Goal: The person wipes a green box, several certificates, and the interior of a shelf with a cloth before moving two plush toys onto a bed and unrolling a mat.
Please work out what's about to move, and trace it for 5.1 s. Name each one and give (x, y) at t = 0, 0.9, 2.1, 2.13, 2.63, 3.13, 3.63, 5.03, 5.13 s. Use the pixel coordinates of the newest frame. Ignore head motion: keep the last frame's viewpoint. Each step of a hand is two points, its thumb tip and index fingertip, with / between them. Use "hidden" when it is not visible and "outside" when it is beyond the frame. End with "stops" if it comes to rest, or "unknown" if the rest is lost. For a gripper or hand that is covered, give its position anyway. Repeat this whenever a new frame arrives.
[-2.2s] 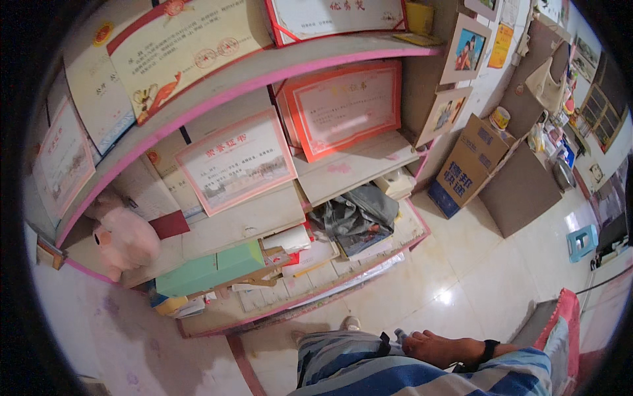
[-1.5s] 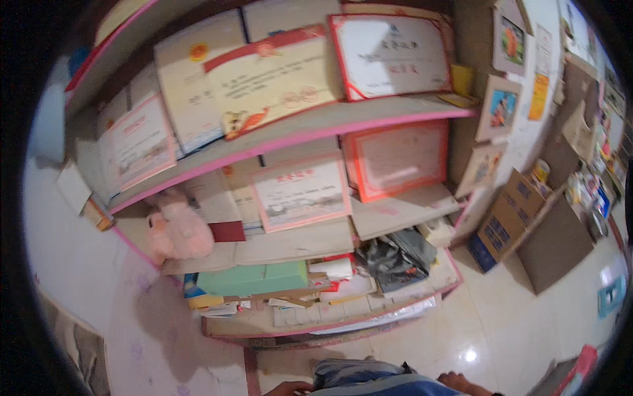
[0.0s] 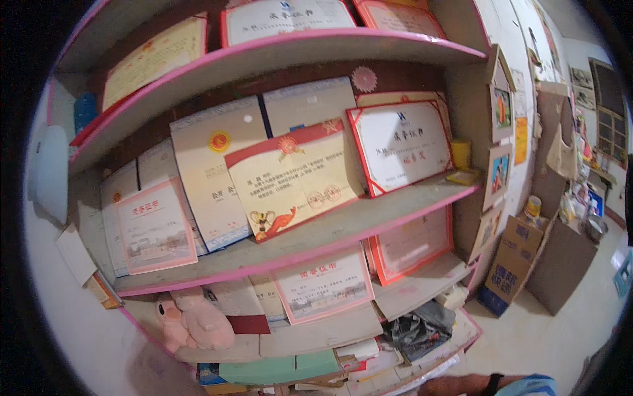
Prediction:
white cloth: hidden (448, 305) hidden hidden (453, 270) (421, 274) (421, 275) (401, 293) (401, 293)
left hand: outside (401, 340)/(399, 338) outside outside outside outside outside (390, 264)/(354, 257) (388, 264)/(350, 260)
right hand: (426, 395)/(427, 394) (453, 303)/(457, 303) (501, 376)/(502, 379) (501, 376)/(502, 379) (461, 281)/(463, 279) (428, 291)/(425, 281) (433, 292)/(427, 282) (440, 231)/(445, 223) (440, 231)/(445, 222)

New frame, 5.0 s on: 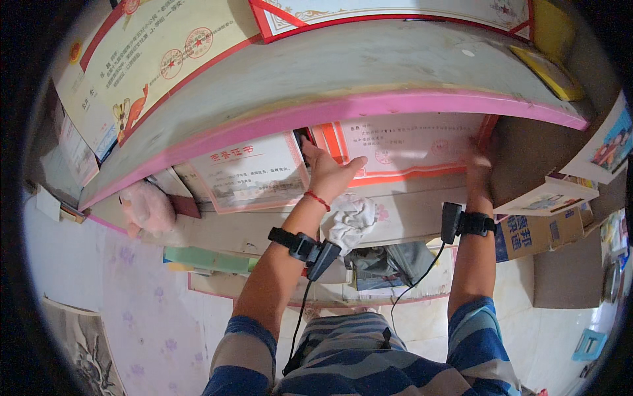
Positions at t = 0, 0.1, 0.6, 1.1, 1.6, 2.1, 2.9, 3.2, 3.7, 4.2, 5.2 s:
white cloth: (350, 220) (350, 220) (350, 220) (350, 220) (350, 220) (350, 220) (350, 220) (350, 220) (350, 220) (350, 220) (431, 160)
stack of orange-bordered certificates: (404, 145) (407, 145) (418, 139) (413, 140) (334, 167) (220, 180) (223, 188) (222, 186) (217, 180) (212, 183) (212, 183)
left hand: (362, 163)/(311, 136) (360, 161)/(306, 140) (354, 166)/(332, 159) (343, 156)/(329, 153) (262, 194)/(257, 191) (178, 190)/(177, 185) (185, 192)/(176, 192) (195, 194)/(180, 191) (187, 186)/(178, 185) (187, 214)/(168, 207) (329, 262)/(326, 228)
right hand: (469, 140)/(480, 130) (468, 139)/(480, 130) (479, 145)/(479, 143) (487, 136)/(484, 133) (445, 170)/(449, 166) (308, 159)/(314, 153) (290, 184)/(301, 162) (290, 184)/(298, 168) (284, 182)/(295, 161) (350, 229)/(344, 205) (428, 187)/(433, 171)

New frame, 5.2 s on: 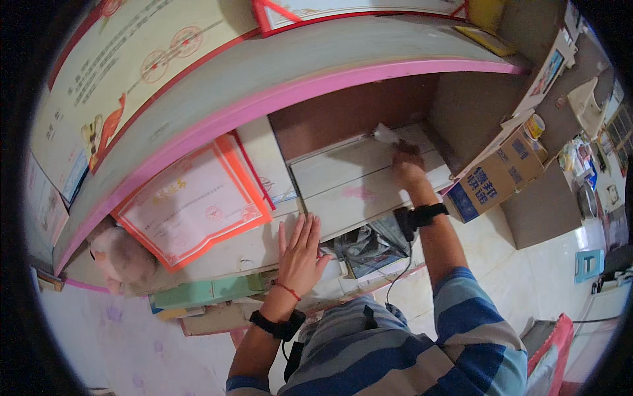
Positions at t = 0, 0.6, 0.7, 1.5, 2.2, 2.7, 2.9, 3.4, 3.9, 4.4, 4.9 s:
white cloth: (391, 139) (385, 152) (384, 153) (377, 170) stops
thin gray-handled tool: hidden hidden hidden hidden (449, 168) (470, 225) (449, 217) hidden hidden hidden hidden
left hand: (328, 253)/(316, 221) (337, 241)/(335, 218) (337, 242)/(336, 218) unknown
right hand: (394, 163)/(394, 148) (399, 183)/(392, 166) (400, 183)/(393, 165) (413, 182)/(418, 168) (449, 179)/(451, 172) (476, 243)/(476, 237) (460, 233)/(458, 232) (418, 196)/(417, 192) (451, 206)/(454, 199) (427, 210)/(429, 195) (385, 189)/(389, 162)

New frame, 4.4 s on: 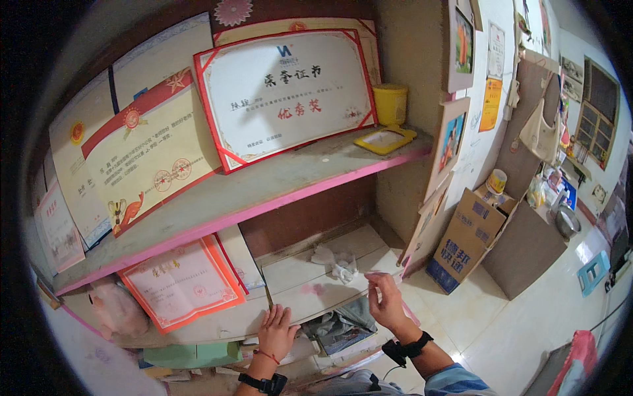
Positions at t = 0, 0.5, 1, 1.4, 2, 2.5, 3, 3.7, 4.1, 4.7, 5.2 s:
white cloth: (336, 263) (336, 263) (354, 240) (337, 276) (353, 270) (349, 291) (297, 346) (336, 343) (366, 268) (345, 266) (301, 292)
white board with pink flowers: (331, 275) (331, 275) (331, 275) (332, 285) (338, 292) (332, 317) (295, 357) (271, 360) (268, 355) (313, 319) (314, 313)
left hand: (298, 327)/(288, 310) (299, 326)/(290, 310) (298, 330)/(290, 311) (305, 341)/(300, 325) (304, 327)/(311, 327) (291, 353)/(298, 350) outside outside outside (279, 355)/(285, 352) (276, 347)/(278, 349)
right hand: (373, 288)/(371, 276) (339, 276)/(340, 254) (352, 261)/(349, 245) (342, 304)/(328, 290) (363, 297)/(352, 280) (373, 317)/(355, 301) (329, 375)/(308, 361) (339, 336)/(320, 322) (372, 279)/(370, 262) (348, 281)/(344, 265) (312, 321)/(306, 300)

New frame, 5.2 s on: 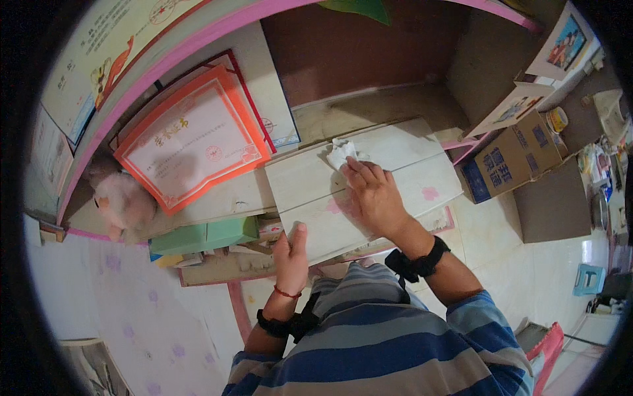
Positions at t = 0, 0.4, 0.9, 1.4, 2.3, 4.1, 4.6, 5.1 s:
white cloth: (343, 155) (412, 126) (404, 137) (436, 122) (436, 122) hidden hidden hidden
white board with pink flowers: (362, 186) (357, 190) (369, 178) (391, 149) (377, 141) stops
pink plush lamb: (128, 199) (128, 199) (128, 199) (128, 199) (121, 199) (154, 316) outside outside
peach big-eyed plush toy: (107, 213) (107, 213) (107, 213) (107, 213) (96, 225) (138, 359) outside outside
left hand: (302, 226)/(304, 227) (301, 226)/(303, 227) (310, 215)/(312, 213) (345, 177)/(350, 180) (145, 201)/(121, 215) (197, 340)/(170, 342) outside outside
right hand: (352, 196)/(349, 167) (406, 151)/(409, 130) (407, 163)/(413, 135) (410, 196)/(416, 163) (278, 188)/(269, 166) (267, 254)/(259, 242) (258, 336)/(251, 331) (242, 386)/(235, 385)

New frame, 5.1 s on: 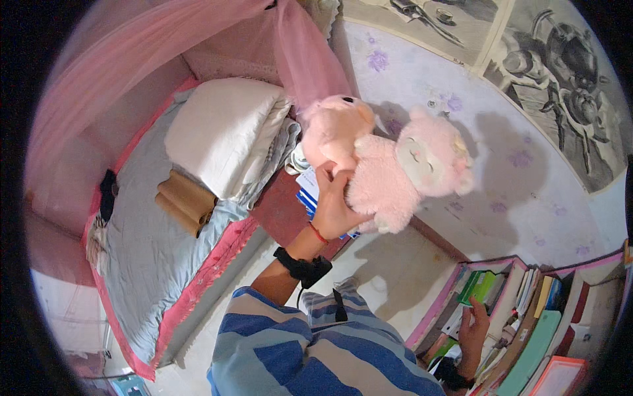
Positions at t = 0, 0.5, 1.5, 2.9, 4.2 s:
stack of orange-bordered certificates: (561, 381) (561, 381) (561, 381) (561, 381) outside
pink plush lamb: (408, 170) (365, 167) (363, 173) (363, 173) hidden
peach big-eyed plush toy: (336, 133) (314, 131) (304, 142) (281, 182) hidden
left hand: (369, 214)/(354, 177) (358, 193)/(330, 155) (301, 158)/(281, 156) (292, 165)/(281, 158) (542, 377)/(559, 354)
right hand: (469, 312)/(472, 300) (457, 310)/(462, 299) (474, 329)/(478, 322) (462, 330)/(468, 323) outside

